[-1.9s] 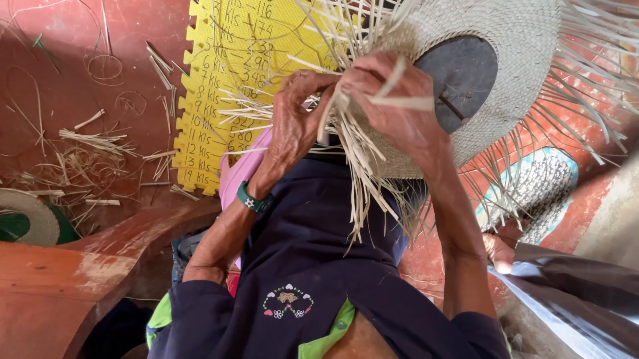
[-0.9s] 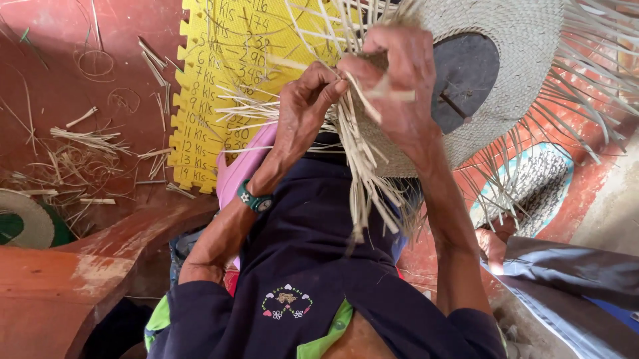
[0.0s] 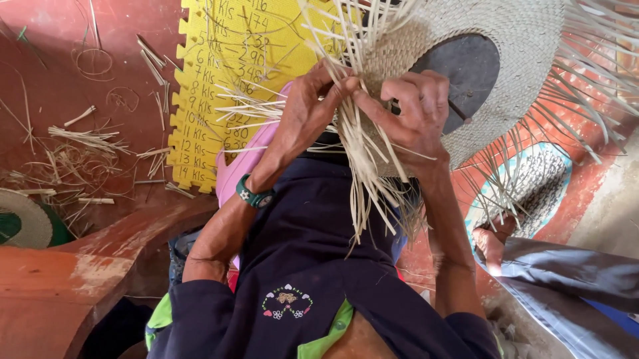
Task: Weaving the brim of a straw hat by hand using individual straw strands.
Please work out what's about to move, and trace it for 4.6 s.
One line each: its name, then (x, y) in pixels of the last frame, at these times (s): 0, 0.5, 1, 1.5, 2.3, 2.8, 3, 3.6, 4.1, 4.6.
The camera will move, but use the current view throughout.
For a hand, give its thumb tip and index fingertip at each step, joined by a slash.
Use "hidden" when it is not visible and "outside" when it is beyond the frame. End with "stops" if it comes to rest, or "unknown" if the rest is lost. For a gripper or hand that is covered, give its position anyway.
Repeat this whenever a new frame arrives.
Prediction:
left hand: (356, 83)/(359, 89) (354, 85)/(360, 81) (359, 76)/(353, 94) (361, 76)/(364, 79) (362, 77)/(370, 72) (366, 78)/(362, 89) (365, 79)/(366, 77) (360, 84)/(357, 83) (359, 87)/(332, 91) (344, 86)/(330, 107)
right hand: (363, 86)/(365, 89) (352, 66)/(374, 61) (381, 92)/(367, 90) (362, 60)/(375, 61) (358, 70)/(372, 65) (373, 60)/(378, 60) (371, 61)/(380, 67) (364, 81)/(368, 76) (390, 85)/(389, 84) (356, 76)/(356, 74)

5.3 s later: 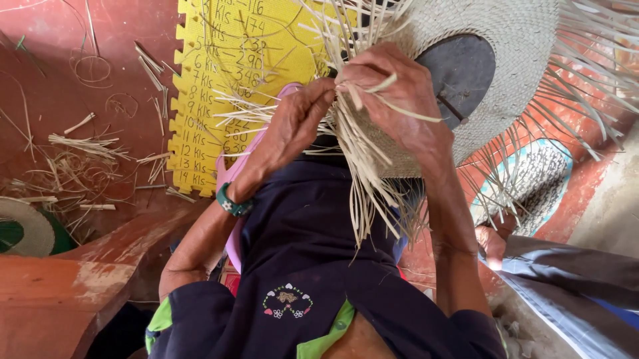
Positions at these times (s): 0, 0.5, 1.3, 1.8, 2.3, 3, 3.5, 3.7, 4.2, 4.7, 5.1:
woven straw hat: (452, 78) (450, 79) (448, 76) (456, 77) (461, 77) (469, 75) (472, 68) (469, 65) (460, 70) (467, 66) (467, 66)
left hand: (334, 94)/(342, 102) (336, 83)/(348, 80) (339, 76)/(342, 85) (346, 74)/(346, 85) (348, 79)/(353, 77) (362, 66)/(362, 75) (366, 67)/(372, 58) (359, 69)/(365, 62) (356, 75)/(352, 92) (371, 65)/(364, 69) (362, 79)/(355, 72)
right hand: (346, 76)/(345, 78) (341, 93)/(342, 86) (338, 93)/(344, 79) (349, 78)/(363, 79) (367, 69)/(363, 68) (387, 83)/(366, 77) (371, 48)/(371, 43) (357, 67)/(366, 54) (377, 117)/(366, 118) (384, 89)/(372, 75) (379, 73)/(365, 51)

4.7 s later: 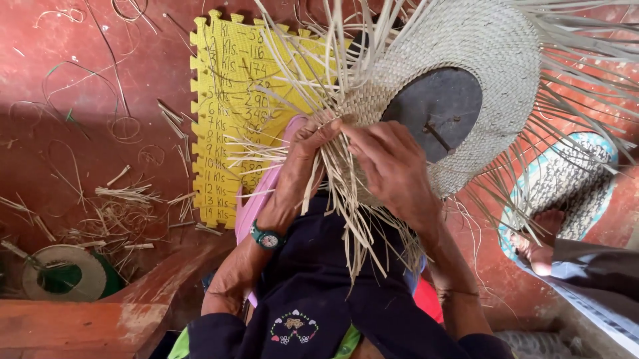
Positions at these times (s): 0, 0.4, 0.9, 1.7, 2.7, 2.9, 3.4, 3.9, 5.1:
left hand: (343, 118)/(339, 120) (339, 129)/(331, 122) (332, 135)/(317, 133) (318, 130)/(313, 152) (321, 129)/(318, 129) (317, 128)/(329, 138) (320, 131)/(325, 135) (325, 131)/(324, 140) (335, 117)/(331, 119)
right hand: (354, 142)/(341, 131) (349, 126)/(333, 109) (289, 192)/(287, 193) (342, 119)/(333, 118) (323, 127)/(320, 120) (325, 135)/(321, 139) (324, 122)/(324, 111) (327, 115)/(332, 115) (353, 122)/(340, 118)

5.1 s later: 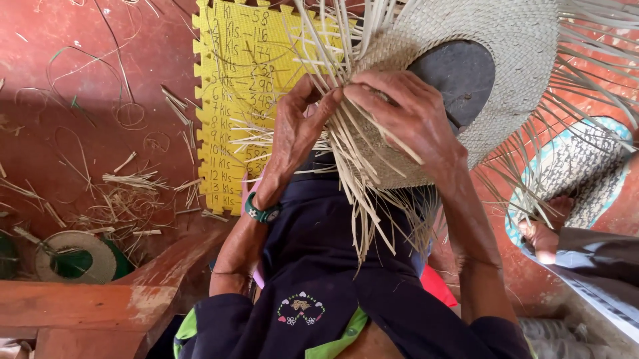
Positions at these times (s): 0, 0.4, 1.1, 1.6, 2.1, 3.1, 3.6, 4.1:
woven straw hat: (449, 86) (449, 86) (449, 89) (443, 93) (440, 94) (438, 90) (436, 92) (423, 93)
single straw strand: hidden hidden hidden (421, 131) (429, 128) hidden hidden (368, 74)
left hand: (343, 91)/(338, 95) (345, 96)/(347, 106) (344, 95)/(350, 86) (348, 86)/(333, 114) (350, 99)/(347, 95) (313, 107)/(321, 100) (320, 94)/(317, 101) (320, 98)/(323, 111)
right hand: (361, 97)/(348, 93) (353, 61)/(347, 72) (349, 70)/(360, 79) (417, 131)/(427, 118) (467, 134)/(449, 127) (331, 95)/(347, 103) (333, 94)/(348, 104) (399, 54)/(398, 70)

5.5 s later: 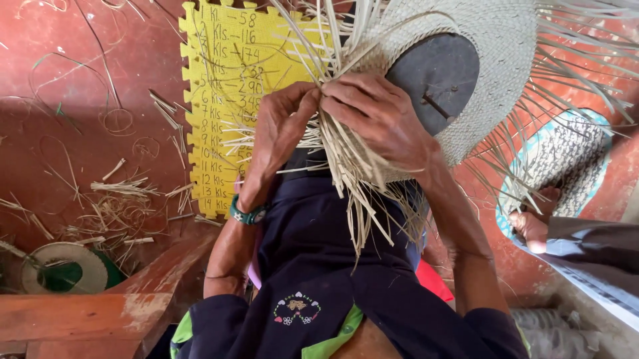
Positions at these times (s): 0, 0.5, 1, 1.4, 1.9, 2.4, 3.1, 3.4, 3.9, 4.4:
left hand: (314, 95)/(329, 97) (316, 97)/(324, 106) (328, 93)/(332, 98) (330, 88)/(325, 103) (328, 84)/(316, 105) (333, 80)/(332, 94) (340, 77)/(339, 74) (337, 82)/(337, 91) (333, 72)/(306, 104) (341, 77)/(322, 95)
right hand: (333, 91)/(323, 98) (329, 90)/(327, 90) (330, 81)/(339, 79) (339, 74)/(334, 78) (345, 86)/(340, 84) (352, 78)/(345, 83) (347, 62)/(359, 70) (344, 91)/(358, 90) (364, 134)/(351, 134) (374, 213)/(373, 222)

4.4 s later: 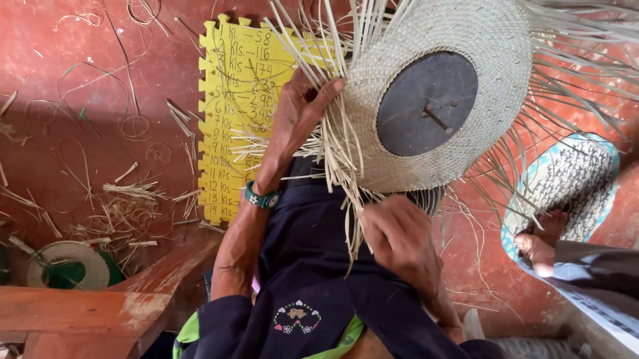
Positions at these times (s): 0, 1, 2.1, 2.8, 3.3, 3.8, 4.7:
woven straw hat: (428, 100) (423, 96) (425, 97) (421, 97) (420, 98) (422, 97) (413, 99)
left hand: (341, 85)/(323, 102) (340, 95)/(332, 89) (308, 105)/(318, 107) (317, 99)/(318, 107) (311, 106)/(323, 111) (323, 106)/(330, 93) (309, 97)/(318, 90)
right hand: (367, 212)/(366, 221) (348, 93)/(338, 82) (340, 135)/(325, 106) (325, 105)/(321, 100) (331, 100)/(320, 90) (326, 98)/(320, 94) (319, 98)/(322, 94)

